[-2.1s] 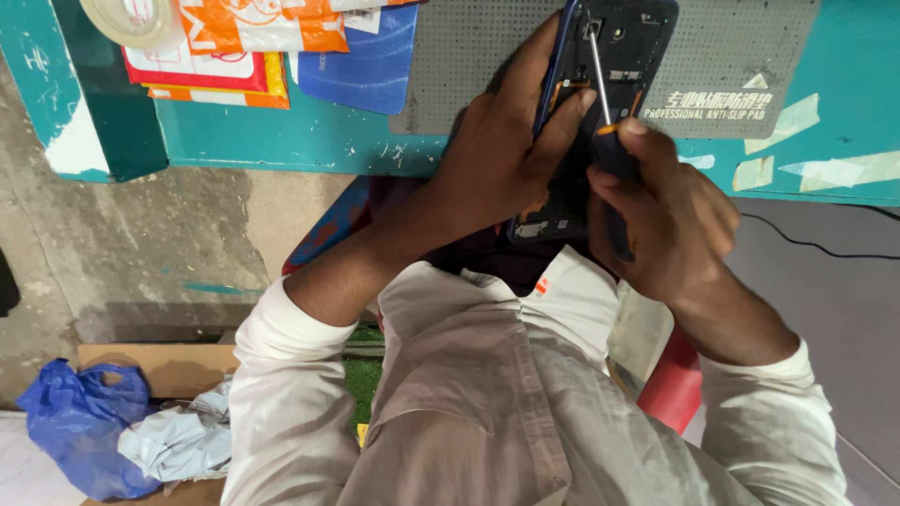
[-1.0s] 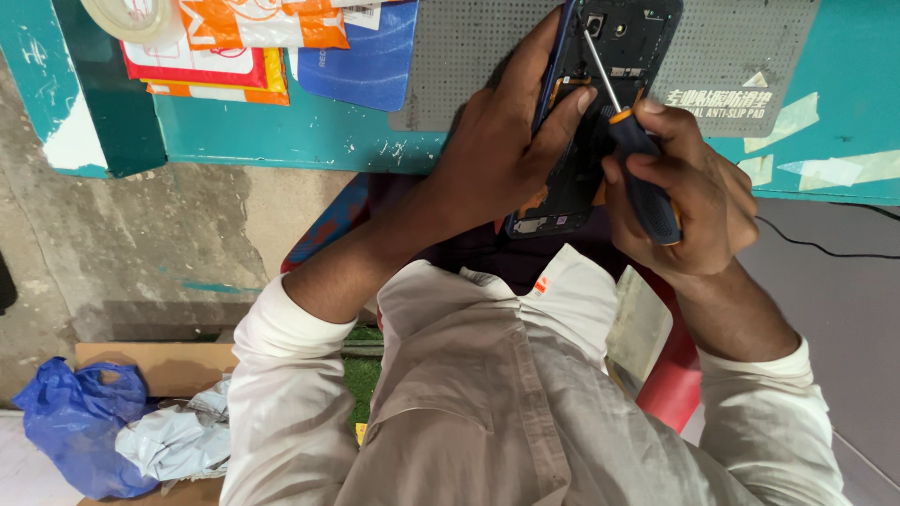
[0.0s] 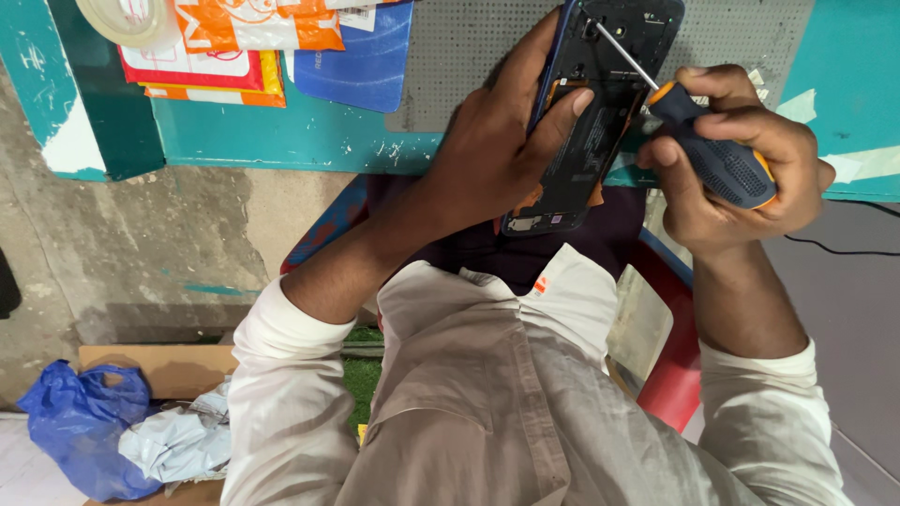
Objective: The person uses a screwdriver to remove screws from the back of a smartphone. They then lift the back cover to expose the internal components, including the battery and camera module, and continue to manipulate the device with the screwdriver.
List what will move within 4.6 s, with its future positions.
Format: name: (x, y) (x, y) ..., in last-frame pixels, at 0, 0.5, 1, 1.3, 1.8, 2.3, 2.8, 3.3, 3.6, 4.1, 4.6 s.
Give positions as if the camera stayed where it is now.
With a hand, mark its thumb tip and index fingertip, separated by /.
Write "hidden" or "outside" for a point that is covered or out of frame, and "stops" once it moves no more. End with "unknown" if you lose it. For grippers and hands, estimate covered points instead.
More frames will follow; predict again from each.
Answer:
black and orange screwdriver: (678, 111) (679, 107) (678, 108) (676, 104) (681, 99) (688, 100) (685, 95) (683, 92) (682, 94) (687, 90) (691, 90)
left hand: (580, 104)/(553, 18) (582, 105)/(556, 18) (583, 105)/(556, 19) (583, 103)/(557, 15) (582, 103)/(557, 11) (582, 104)/(559, 16) (577, 108)/(560, 11) stops
right hand: (655, 140)/(712, 116) (659, 137)/(715, 110) (664, 142)/(715, 115) (662, 133)/(714, 108) (673, 124)/(718, 99) (685, 123)/(734, 96) (678, 118)/(726, 92) (681, 110)/(723, 86) (678, 111)/(719, 85) (687, 110)/(722, 81) (694, 107)/(725, 73)

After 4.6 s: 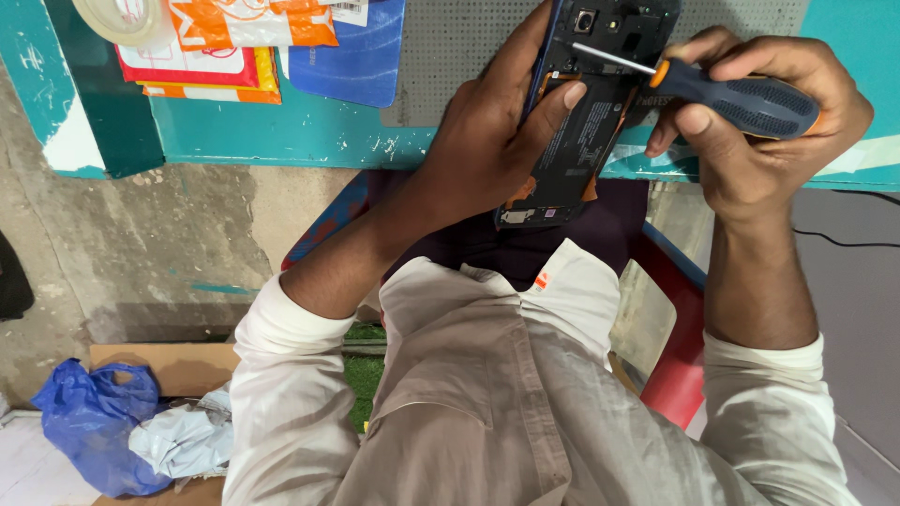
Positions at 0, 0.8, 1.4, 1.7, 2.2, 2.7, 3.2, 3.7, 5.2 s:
right hand: (687, 99)/(717, 64) (698, 105)/(739, 62) (689, 102)/(721, 62) (694, 106)/(731, 62) (696, 108)/(735, 63) (699, 114)/(741, 67) (686, 110)/(724, 69) (677, 110)/(713, 73) (686, 110)/(725, 73)

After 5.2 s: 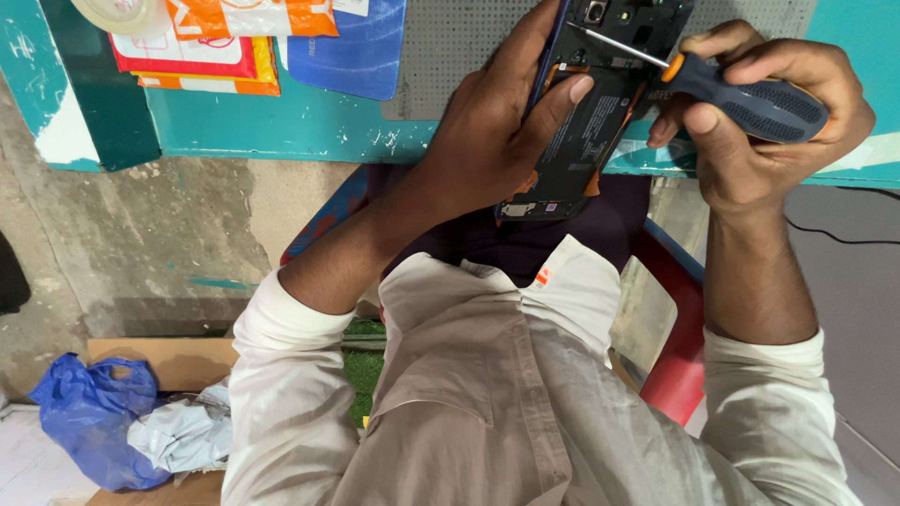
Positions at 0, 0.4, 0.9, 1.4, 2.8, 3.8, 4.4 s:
black and orange screwdriver: (693, 77) (688, 81) (687, 84) (696, 86) (700, 81) (726, 73) (772, 35)
left hand: (579, 91)/outside (578, 94)/outside (580, 90)/outside (578, 91)/outside (580, 89)/outside (581, 90)/(572, 50) (547, 52)/(552, 47)
right hand: (694, 102)/(735, 65) (689, 105)/(724, 72) (689, 104)/(725, 72) (701, 110)/(743, 68) (703, 107)/(741, 61) (760, 90)/(772, 41) (793, 58)/(829, 26)

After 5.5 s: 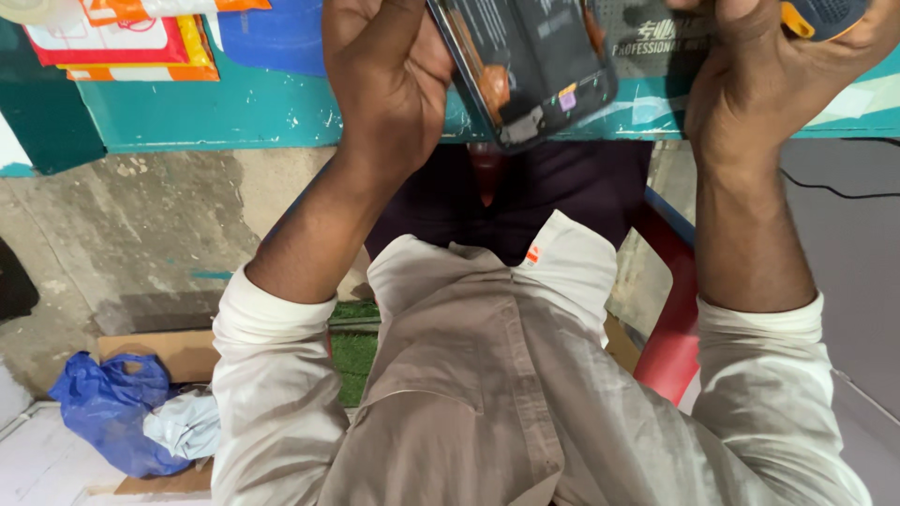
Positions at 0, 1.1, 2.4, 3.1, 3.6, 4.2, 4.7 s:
opened smartphone with exposed battery: (513, 35) (534, 31) outside outside outside outside outside
black and orange screwdriver: (818, 14) (743, 16) (653, 16) outside (690, 34) (630, 62) (627, 59)
left hand: outside (424, 2)/(459, 32) (488, 72)/outside (471, 2)/outside outside outside outside
right hand: outside (650, 47)/(741, 7) (623, 77)/(649, 49) (653, 47)/outside (624, 78)/(700, 39) (612, 75)/(642, 59) (606, 73)/(639, 59)

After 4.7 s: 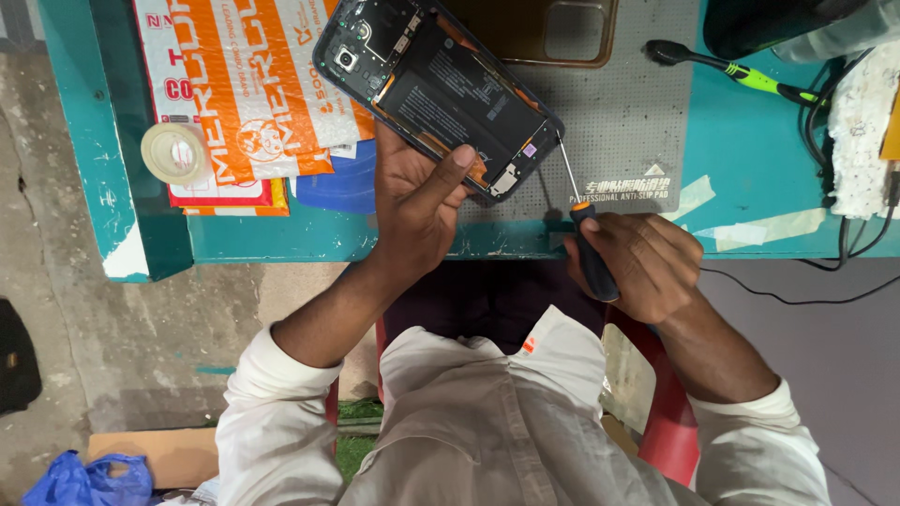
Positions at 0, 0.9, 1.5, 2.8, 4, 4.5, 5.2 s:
black and orange screwdriver: (585, 219) (583, 214) (587, 218) (581, 206) (585, 209) (584, 210) (595, 204)
right hand: (574, 226)/(591, 220) (573, 219)/(589, 209) (574, 227)/(593, 215) (572, 215)/(588, 202) (573, 219)/(593, 207) (571, 220)/(593, 207) (583, 212)/(606, 199)

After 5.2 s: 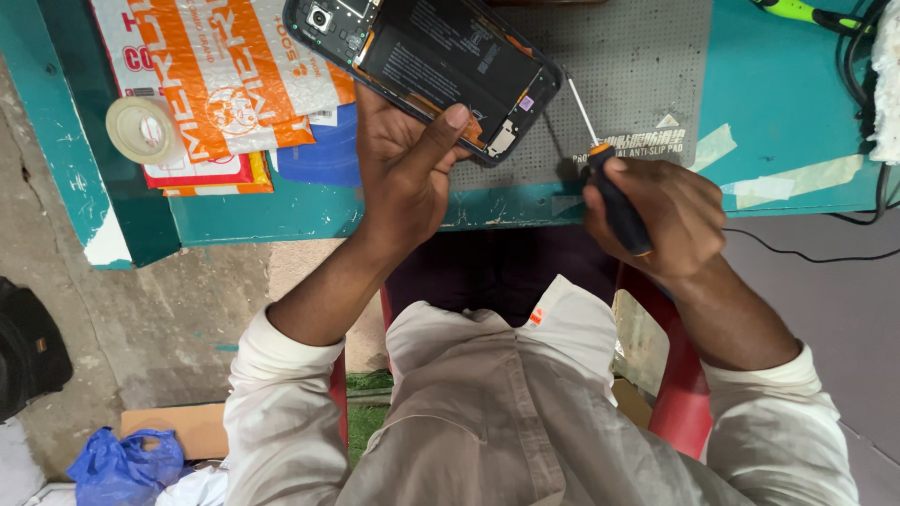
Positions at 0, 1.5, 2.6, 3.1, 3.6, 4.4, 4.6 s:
opened smartphone with exposed battery: (423, 53) (447, 69) (459, 70) (469, 76) (484, 87) stops
black and orange screwdriver: (603, 166) (565, 203) (574, 199) (568, 195) (562, 191) stops
left hand: (460, 113)/(411, 43) (481, 126)/(416, 46) (486, 133)/(423, 49) (478, 137)/(430, 51) (466, 123)/(409, 27) (479, 126)/(408, 30) (477, 126)/(410, 34)
right hand: (590, 175)/(615, 159) (542, 229)/(571, 214) (549, 227)/(581, 213) (546, 226)/(576, 210) (545, 220)/(572, 203) (540, 230)/(565, 200) (542, 234)/(570, 202)

